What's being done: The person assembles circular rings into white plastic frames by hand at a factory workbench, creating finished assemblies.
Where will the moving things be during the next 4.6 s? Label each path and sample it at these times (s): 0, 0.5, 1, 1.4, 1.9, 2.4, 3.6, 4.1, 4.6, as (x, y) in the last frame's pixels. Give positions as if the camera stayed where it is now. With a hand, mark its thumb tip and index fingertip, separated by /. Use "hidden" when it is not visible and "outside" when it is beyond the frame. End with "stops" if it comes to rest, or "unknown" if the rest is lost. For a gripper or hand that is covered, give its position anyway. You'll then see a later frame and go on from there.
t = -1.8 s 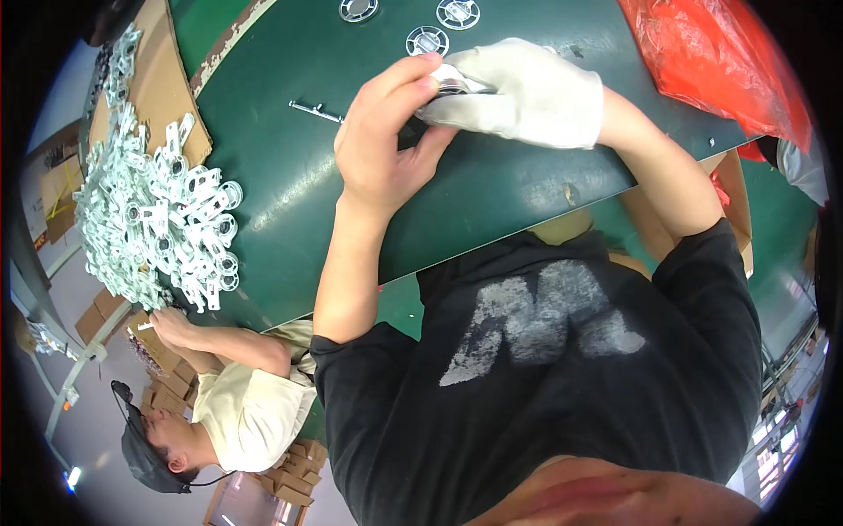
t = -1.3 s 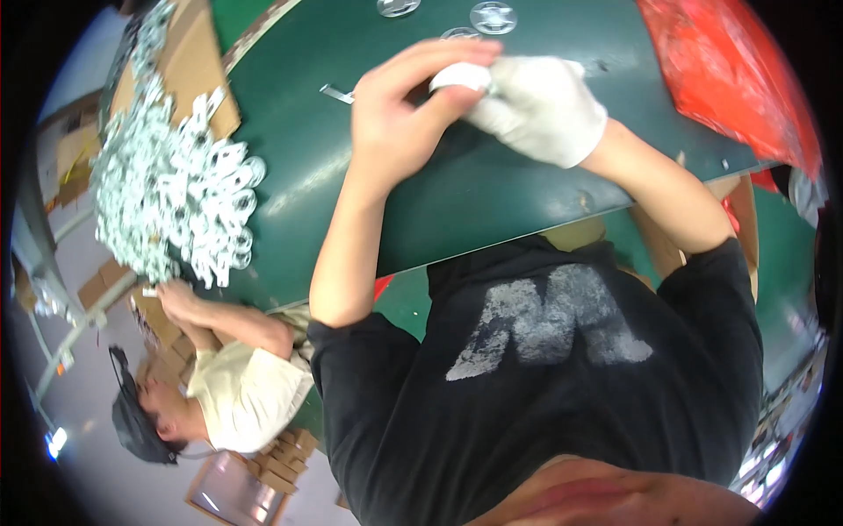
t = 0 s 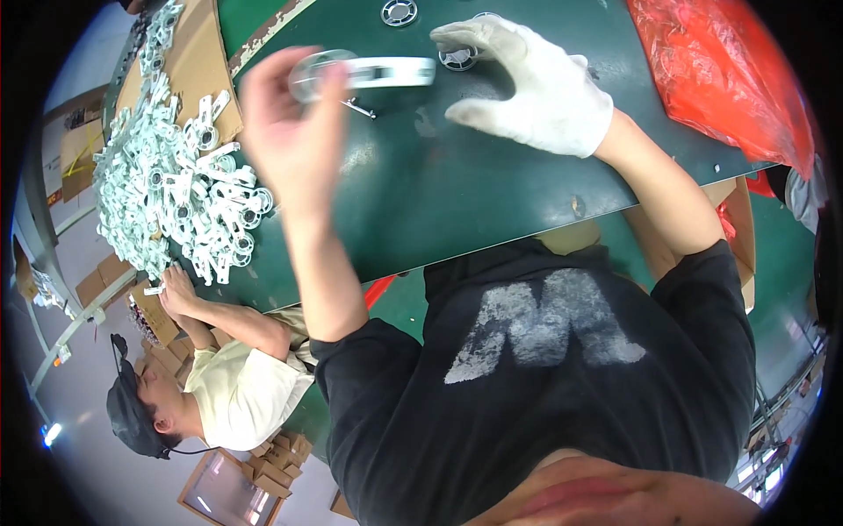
white plastic fan frame: (362, 74) (510, 8) (501, 75) (502, 80) (501, 77) (473, 85) hidden hidden hidden
white plastic fan frame: hidden hidden hidden hidden hidden hidden hidden (235, 109) (465, 37)
chrome spoked ring: (457, 54) (453, 56) (474, 68) (476, 75) (469, 85) (462, 96) hidden hidden hidden
left hand: (338, 72)/(308, 55) (472, 69)/(463, 27) (486, 93)/(465, 50) (482, 101)/(484, 51) (470, 101)/(501, 57) (485, 97)/(485, 60) (218, 144)/(205, 141) (243, 124)/(229, 115) (467, 40)/(471, 12)
right hand: (460, 92)/(445, 32) (504, 21)/(499, 1) (494, 83)/(493, 62) (498, 81)/(494, 60) (478, 98)/(486, 89) (462, 103)/(446, 79) (476, 84)/(462, 45) (471, 90)/(455, 53) (466, 52)/(463, 20)

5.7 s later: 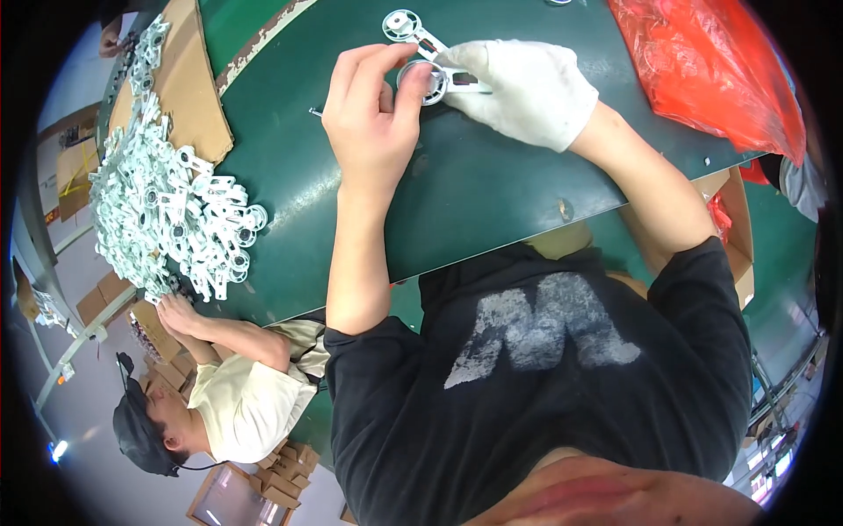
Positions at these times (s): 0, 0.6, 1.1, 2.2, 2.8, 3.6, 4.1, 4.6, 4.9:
white plastic fan frame: (454, 82) (461, 79) (460, 81) (466, 83) (468, 87) (451, 62) hidden hidden hidden
white plastic fan frame: (421, 41) (421, 41) (421, 41) (421, 41) (421, 41) (421, 41) (428, 36) (465, 2) outside
chrome spoked ring: (421, 83) (422, 78) (419, 81) (424, 82) (432, 74) (443, 65) hidden hidden hidden
chrome spoked ring: (379, 25) (379, 25) (379, 25) (379, 25) (379, 25) (379, 25) (379, 25) (379, 25) outside
left hand: (432, 70)/(423, 57) (452, 103)/(424, 48) (443, 104)/(421, 49) (452, 102)/(421, 46) (467, 117)/(458, 67) (430, 51)/(439, 39) outside (446, 13)/outside outside
right hand: (453, 87)/(447, 58) (453, 90)/(451, 56) (450, 88)/(445, 55) (452, 99)/(447, 56) (447, 109)/(455, 107) (441, 83)/(442, 54) (457, 58)/(453, 48) (454, 37)/(459, 20) (477, 12)/outside

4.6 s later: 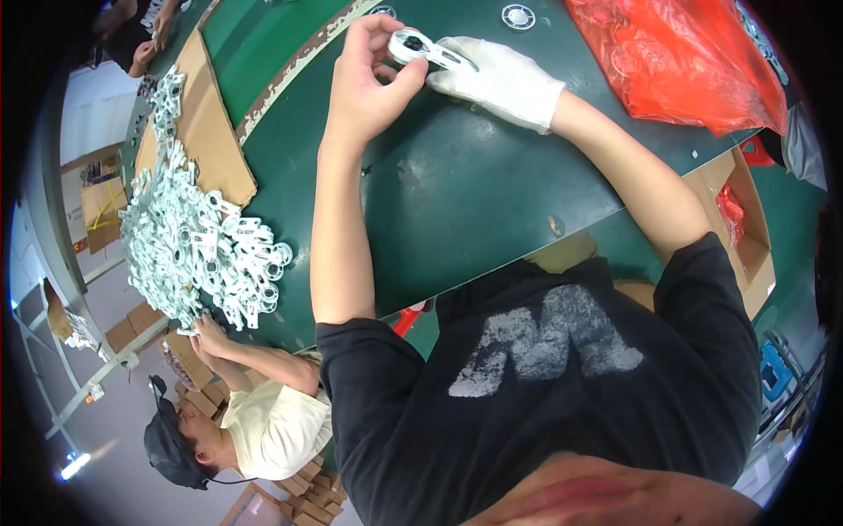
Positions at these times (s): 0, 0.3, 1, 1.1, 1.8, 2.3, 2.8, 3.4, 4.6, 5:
white plastic fan frame: (429, 51) (452, 31) (451, 80) (447, 94) (436, 111) (421, 115) (418, 130) hidden outside outside
white plastic fan frame: hidden hidden hidden hidden hidden hidden hidden hidden (463, 26) (451, 69)
chrome spoked ring: (383, 13) (381, 20) (403, 113) (408, 111) (420, 112) (427, 121) (426, 138) hidden hidden hidden
chrome spoked ring: (518, 17) (518, 17) (518, 17) (518, 17) (518, 17) (518, 17) (518, 17) (518, 17) (518, 17) (491, 38)
left hand: (422, 59)/(406, 27) (392, 16)/outside (423, 127)/(405, 93) (431, 125)/(403, 89) (438, 124)/(413, 88) (446, 131)/(425, 87) (438, 141)/(441, 110) (254, 72)/(268, 62) outside (486, 55)/(487, 37)
right hand: (431, 82)/(437, 62) (450, 53)/(455, 30) (487, 86)/(472, 62) (484, 94)/(467, 72) (462, 112)/(453, 91) (425, 132)/(435, 129) (427, 147)/(436, 126) (443, 116)/(441, 105) (443, 52)/(448, 38) (447, 86)/(445, 55)

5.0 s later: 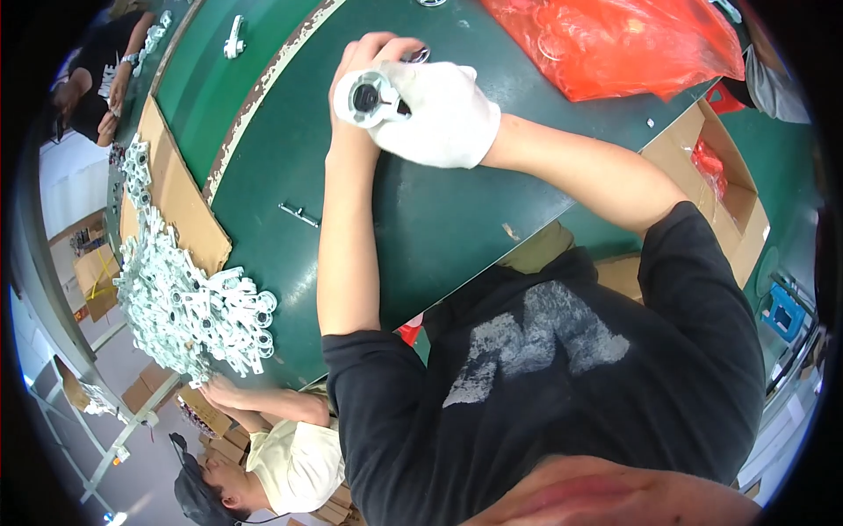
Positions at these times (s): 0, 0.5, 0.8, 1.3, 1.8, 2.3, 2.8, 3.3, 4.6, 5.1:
white plastic fan frame: (374, 100) (368, 142) (373, 168) (358, 181) (335, 196) (314, 207) (320, 194) (335, 194) hidden (188, 124)
chrome spoked ring: (414, 54) (358, 157) (375, 160) (369, 164) (365, 166) (358, 182) (357, 163) (356, 167) hidden hidden
left hand: (416, 71)/(413, 53) (389, 160)/(347, 139) (412, 162)/(364, 139) (410, 166)/(362, 146) (410, 167)/(360, 144) (388, 171)/(375, 136) (342, 148)/(377, 125) (341, 147)/(371, 130) (209, 291)/(193, 302) (203, 293)/(184, 303)
right hand: (373, 119)/(366, 87) (410, 126)/(406, 108) (413, 155)/(406, 136) (411, 163)/(398, 143) (400, 167)/(404, 171) (369, 190)/(367, 176) (369, 178)/(382, 167) (376, 187)/(380, 174) (385, 156)/(384, 141) (374, 169)/(366, 146)

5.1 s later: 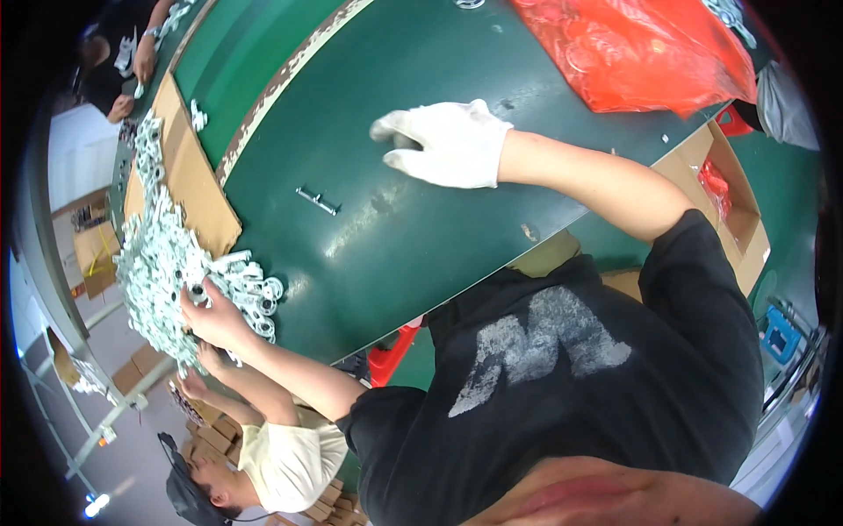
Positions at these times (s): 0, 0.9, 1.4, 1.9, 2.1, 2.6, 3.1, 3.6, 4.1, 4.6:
white plastic fan frame: (198, 292) (461, 27) (387, 152) (388, 158) (387, 160) (379, 162) (331, 188) (357, 162) (244, 39) (244, 39)
chrome spoked ring: (469, 3) (416, 92) (387, 151) (401, 152) (400, 152) (400, 153) (395, 171) (379, 165) hidden hidden
red plastic bag of rings: (639, 50) (639, 50) (639, 50) (639, 50) (639, 50) (639, 50) (639, 50) (639, 50) (639, 50) (633, 22)
left hand: (205, 276)/(184, 285) (446, 37)/(444, 10) (413, 167)/(374, 155) (426, 164)/(388, 134) (435, 163)/(387, 137) (434, 161)/(386, 137) (432, 180)/(399, 140) (394, 155)/(388, 128) (240, 70)/(245, 68) (534, 29)/(541, 11)
right hand: (400, 161)/(390, 138) (415, 68)/(409, 42) (422, 150)/(421, 137) (430, 154)/(426, 136) (433, 155)/(430, 138) (430, 154)/(427, 141) (392, 184)/(391, 180) (382, 173)/(387, 150) (394, 114)/(392, 102) (592, 62)/(594, 45)

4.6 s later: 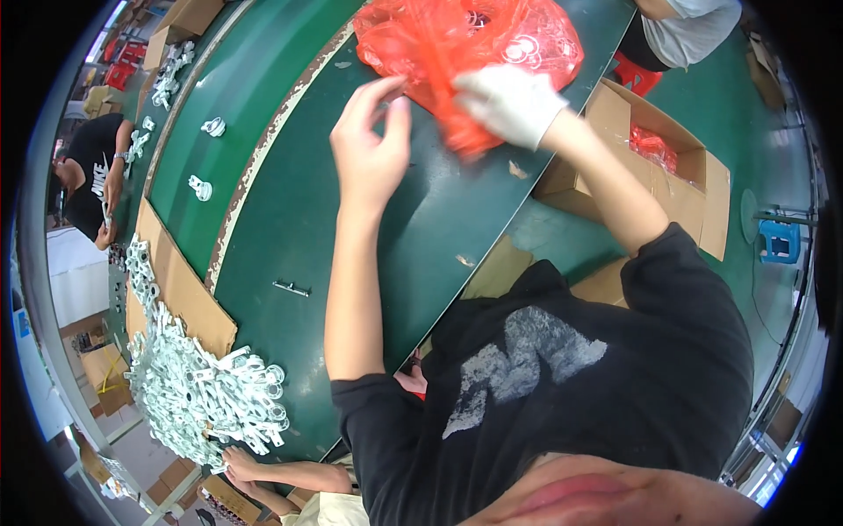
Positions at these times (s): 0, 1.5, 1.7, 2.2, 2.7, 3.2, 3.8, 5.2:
red plastic bag of rings: (468, 53) (451, 91) (459, 92) (459, 94) (455, 87) (465, 97) (462, 98) (477, 111)
left hand: (399, 102)/(400, 84) (389, 132)/(373, 102) (391, 131)/(378, 104) (390, 129)/(379, 106) (467, 141)/(459, 105) (489, 139)/(486, 133) (496, 166)/(507, 158) (519, 191)/(556, 166)
right hand: (460, 101)/(460, 86) (489, 55)/(475, 29) (521, 47)/(511, 22) (547, 73)/(530, 38) (553, 36)/(543, 28) (558, 48)/(545, 37) (536, 29)/(536, 22) (529, 5)/outside

